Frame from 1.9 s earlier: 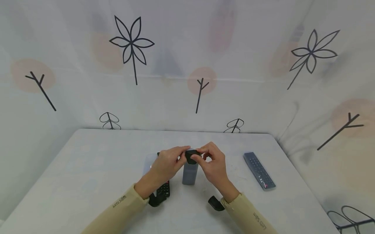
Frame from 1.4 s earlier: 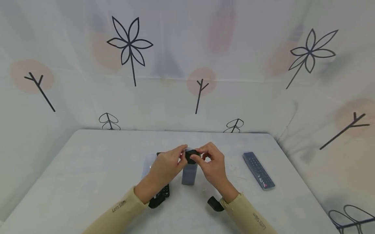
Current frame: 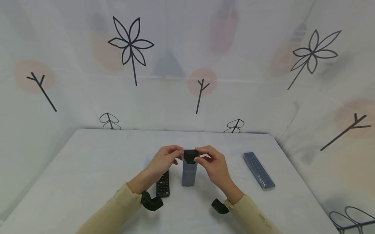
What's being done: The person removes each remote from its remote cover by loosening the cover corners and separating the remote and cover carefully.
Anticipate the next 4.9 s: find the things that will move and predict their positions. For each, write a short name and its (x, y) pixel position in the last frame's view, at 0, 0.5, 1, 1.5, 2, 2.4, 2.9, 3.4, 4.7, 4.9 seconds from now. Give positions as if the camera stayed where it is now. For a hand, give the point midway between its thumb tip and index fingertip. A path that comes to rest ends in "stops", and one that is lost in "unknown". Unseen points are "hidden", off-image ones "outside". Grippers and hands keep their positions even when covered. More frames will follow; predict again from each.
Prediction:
black remote control: (190, 169) (190, 169) (190, 169) (190, 168) (190, 168) (189, 168) (191, 164) (191, 163) stops
left hand: (189, 153) (190, 153) (188, 154) (187, 156) (187, 160) (187, 162) (189, 160) (190, 160) (190, 157) (190, 155)
right hand: (201, 155) (203, 155) (203, 157) (206, 160) (206, 163) (204, 163) (206, 162) (204, 159) (203, 156) (203, 155)

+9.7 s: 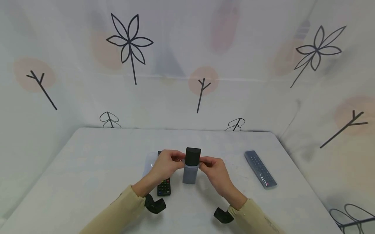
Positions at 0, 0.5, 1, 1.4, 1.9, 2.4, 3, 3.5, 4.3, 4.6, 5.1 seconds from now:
left hand: (190, 161) (191, 161) (190, 162) (190, 164) (191, 166) (190, 168) (190, 169) (190, 171) (190, 174) stops
right hand: (203, 162) (203, 162) (203, 164) (202, 167) (202, 168) (201, 170) stops

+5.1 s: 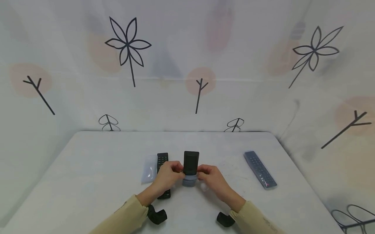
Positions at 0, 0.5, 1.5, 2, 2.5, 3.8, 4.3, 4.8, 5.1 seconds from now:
black remote control: (190, 170) (191, 170) (191, 170) (191, 170) (193, 169) (191, 171) (191, 167) (191, 161) (188, 158)
translucent bluish remote cover: (189, 181) (190, 181) (190, 180) (190, 180) (191, 179) (186, 180) (181, 170) (177, 162) (176, 158)
left hand: (189, 175) (190, 175) (190, 175) (191, 174) (191, 172) (192, 168) (187, 162) (181, 156) (179, 153)
right hand: (201, 173) (203, 173) (206, 160) (201, 157) (204, 156) (204, 163) (209, 159) (211, 156) (211, 154)

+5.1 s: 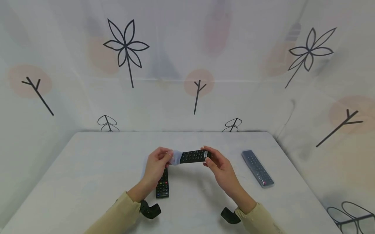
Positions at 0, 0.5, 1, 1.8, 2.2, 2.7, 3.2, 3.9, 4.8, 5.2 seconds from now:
black remote control: (186, 157) (186, 156) (189, 161) (191, 159) (191, 157) (194, 159) (196, 161) (197, 162) (198, 165) (198, 165)
translucent bluish remote cover: (174, 157) (174, 155) (177, 157) (178, 154) (177, 155) (179, 159) (180, 161) (180, 163) (178, 165) (177, 166)
left hand: (177, 152) (176, 150) (179, 153) (182, 157) (181, 158) (180, 161) (179, 164) (176, 166) (173, 168) (172, 168)
right hand: (209, 154) (211, 155) (209, 161) (210, 163) (213, 160) (216, 158) (219, 158) (221, 159) (222, 161) (223, 162)

